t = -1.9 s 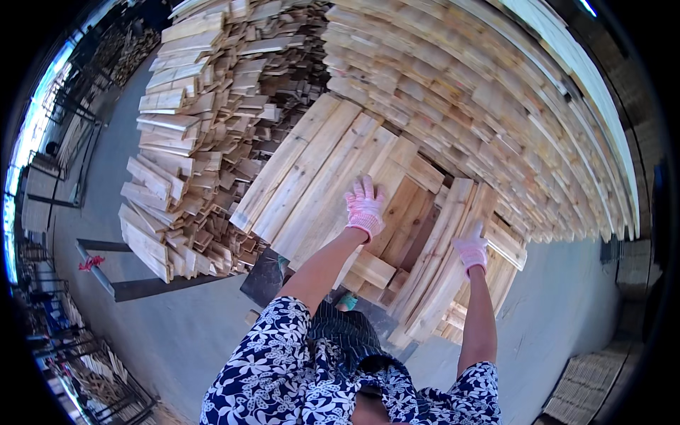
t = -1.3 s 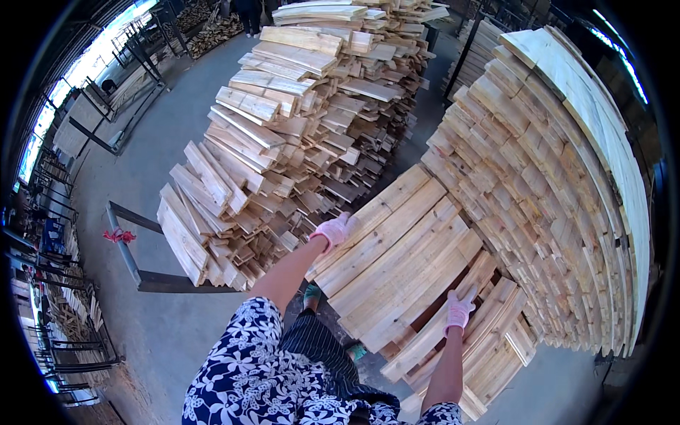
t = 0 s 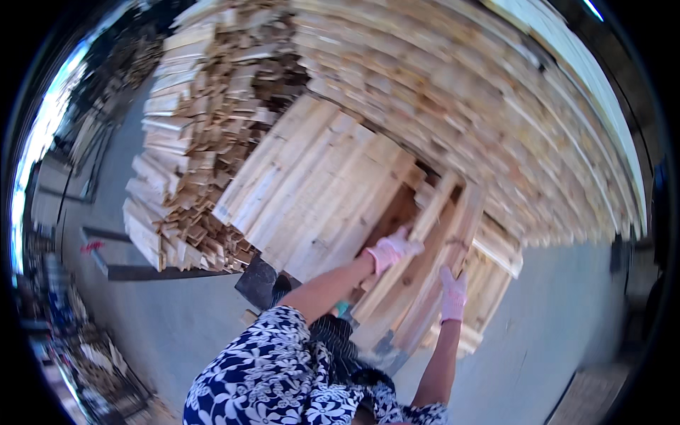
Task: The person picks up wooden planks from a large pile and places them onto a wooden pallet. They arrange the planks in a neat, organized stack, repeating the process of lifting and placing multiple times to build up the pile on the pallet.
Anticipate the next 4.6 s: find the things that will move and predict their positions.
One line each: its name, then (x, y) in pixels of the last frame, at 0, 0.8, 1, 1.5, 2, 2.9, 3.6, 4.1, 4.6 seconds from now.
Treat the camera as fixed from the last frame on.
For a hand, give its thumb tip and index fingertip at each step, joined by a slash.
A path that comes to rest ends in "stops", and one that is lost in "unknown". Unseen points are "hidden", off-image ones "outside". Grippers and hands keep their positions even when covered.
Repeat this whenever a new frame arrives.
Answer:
narrow stack of pale planks: (406, 246) (310, 203) (323, 200) (230, 163) (237, 178) (217, 216) (282, 268) (278, 262) (274, 261)
small stack of tan planks: hidden (416, 260) (416, 260) (416, 260) (416, 260) (385, 240) (354, 151) (351, 137) (347, 140)
knotty wooden plank: (441, 271) (441, 266) (390, 241) (388, 237) (384, 248) stops
left hand: (422, 251)/(411, 230) (318, 214)/(306, 185) (333, 215)/(326, 182) (243, 153)/(244, 139) (249, 170)/(251, 150) (224, 222)/(226, 208) (290, 268)/(291, 265) (293, 267)/(291, 267) (288, 254)/(285, 256)
right hand: (445, 269)/(455, 269) (430, 270)/(461, 257) (386, 243)/(418, 235) (388, 240)/(415, 233) (401, 259)/(433, 247) (382, 256)/(397, 222) (365, 180)/(359, 147) (361, 161)/(350, 135) (353, 166)/(338, 142)

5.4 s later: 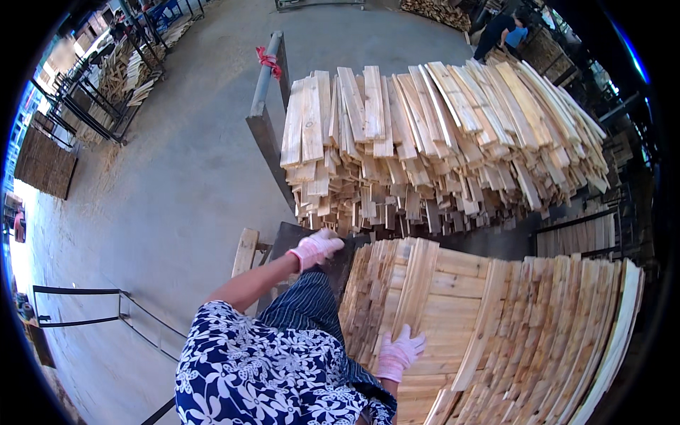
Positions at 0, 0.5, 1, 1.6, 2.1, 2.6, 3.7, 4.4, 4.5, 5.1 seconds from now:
bundle of pinkish planks: (356, 112) (356, 112) (353, 110) (357, 111) (360, 110) (348, 105) (345, 110) (343, 138) (342, 141) (341, 165)
left hand: (342, 246)/(339, 239) (359, 133)/(342, 124) (335, 136)/(328, 130) (361, 126)/(344, 111) (362, 121)/(346, 110) (350, 113)/(339, 99) (340, 115)/(325, 98) (335, 152)/(319, 131) (338, 152)/(320, 132) (332, 178)/(312, 159)
right hand: (387, 329)/(409, 317) (397, 163)/(413, 162) (364, 132)/(383, 134) (379, 164)/(390, 163) (370, 180)/(366, 180) (334, 174)/(331, 178) (361, 143)/(362, 152) (351, 178)/(342, 187) (347, 181)/(346, 189) (352, 199)/(352, 199)

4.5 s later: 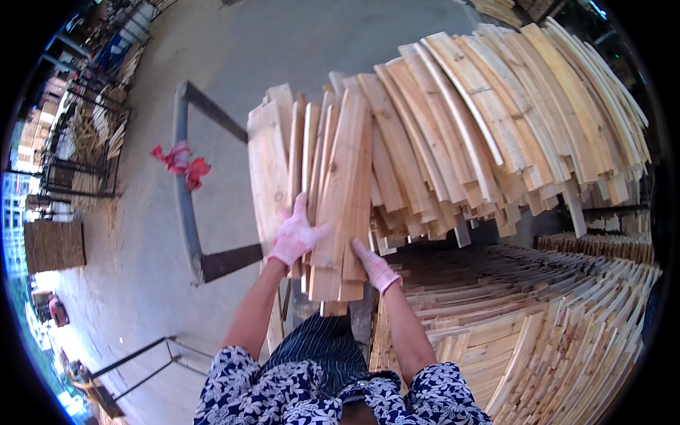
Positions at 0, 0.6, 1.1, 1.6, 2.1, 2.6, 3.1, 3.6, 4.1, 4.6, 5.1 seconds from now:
bundle of pinkish planks: (335, 197) (341, 243) (337, 234) (343, 241) (344, 258) (362, 270) (476, 385) (460, 410) (470, 394) (461, 401) (472, 402)
wide reddish plank: hidden hidden hidden hidden hidden hidden hidden hidden outside (442, 420) outside
left hand: (332, 228)/(301, 195) (333, 268)/(302, 235) (335, 293)/(300, 252) (326, 287)/(302, 254) (306, 290)/(312, 278) (318, 296)/(322, 272) (443, 387)/(446, 343) (443, 401)/(472, 372) (438, 399)/(472, 383) (438, 404)/(469, 387) outside/(446, 414)
right hand: (354, 246)/(355, 242) (363, 283)/(365, 268) (371, 247)/(356, 248) (366, 260)/(352, 258) (359, 290)/(361, 267) (366, 318)/(384, 283) (440, 413)/(457, 393) (431, 423)/(433, 418) outside (443, 410)/(451, 410) (464, 409)/(468, 404)

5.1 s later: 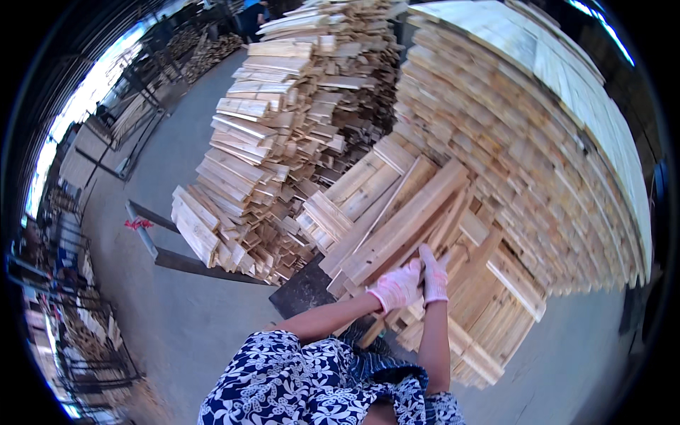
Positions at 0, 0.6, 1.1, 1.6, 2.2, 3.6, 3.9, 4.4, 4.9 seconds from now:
bundle of pinkish planks: (391, 225) (396, 235) (396, 239) (414, 237) (382, 236) hidden hidden hidden hidden
reddish wooden plank: hidden (482, 300) (484, 311) (468, 301) stops
plank with yellow bark patches: hidden hidden hidden (393, 220) (393, 220) (402, 244) (474, 305) (496, 328) (490, 321)
brown knotty planks: hidden hidden hidden hidden hidden (491, 337) (503, 340) (503, 341) (509, 343)
left hand: (422, 289)/(415, 267) (401, 245)/(396, 213) (378, 258)/(373, 225) (415, 291)/(413, 254) (357, 311)/(357, 283) (417, 245)/(406, 221) (485, 307)/(482, 286) (490, 326)/(495, 305) (460, 310)/(455, 292)
right hand: (425, 248)/(446, 250) (471, 308)/(492, 302) (464, 322)/(487, 315) (462, 305)/(474, 296) (488, 320)/(490, 320) (501, 329)/(509, 329) (498, 335)/(518, 333) (499, 334)/(516, 331) (508, 333)/(523, 331)

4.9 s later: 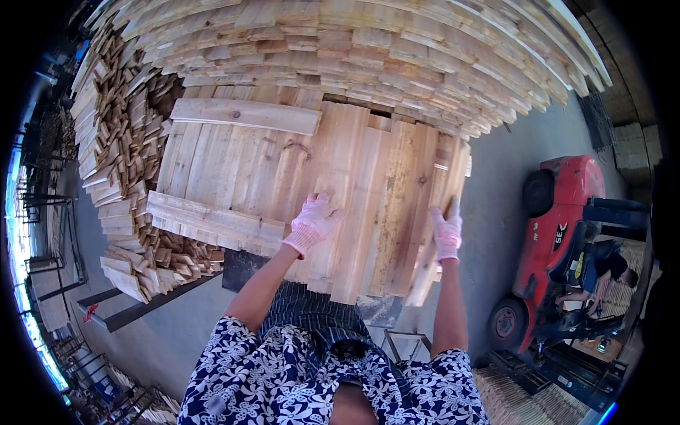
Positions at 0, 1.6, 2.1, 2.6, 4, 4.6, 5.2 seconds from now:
bundle of pale planks: hidden (123, 263) (128, 276) (122, 266) (303, 208) (430, 230) (417, 219)
left hand: (340, 214)/(327, 196) (136, 260)/(146, 275) (137, 289)/(154, 289) (136, 277)/(144, 272) (192, 190)/(176, 166) (183, 190)/(166, 169) (183, 189)/(166, 170)
right hand: (431, 209)/(454, 196) (137, 241)/(145, 240) (146, 264)/(157, 267) (135, 253)/(145, 250) (300, 223)/(336, 209) (428, 234)/(445, 229) (393, 228)/(425, 212)

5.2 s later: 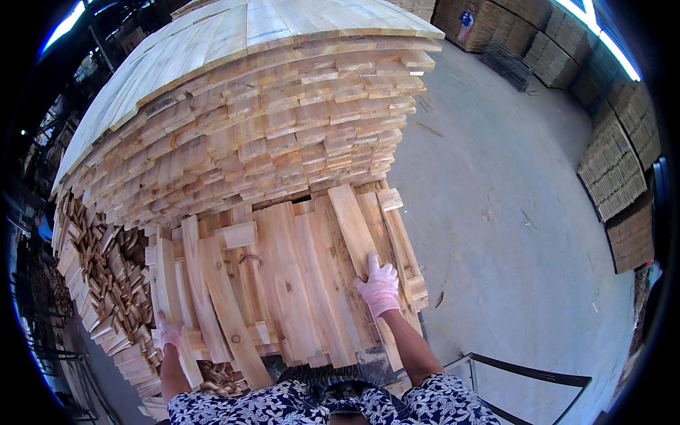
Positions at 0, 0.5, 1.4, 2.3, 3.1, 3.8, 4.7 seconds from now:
bundle of pale planks: (367, 266) (406, 254) (390, 262) stops
pair of pale planks: (172, 310) (170, 312) (176, 315) (167, 312) (164, 324) (272, 423) (356, 376)
tan plank with round knot: (228, 310) (228, 310) (228, 310) (213, 295) (334, 282) (323, 215) (327, 213)
left hand: (178, 325)/(158, 312) (178, 328)/(157, 316) (175, 321)/(161, 308) (174, 319)/(156, 298) (174, 334)/(153, 315) (285, 421)/(282, 409) (359, 370)/(366, 362)
right hand: (356, 283)/(375, 255) (401, 263)/(413, 240) (339, 268)/(343, 250) (206, 293)/(207, 259) (353, 306)/(338, 275) (327, 227)/(304, 216) (389, 221)/(397, 199)

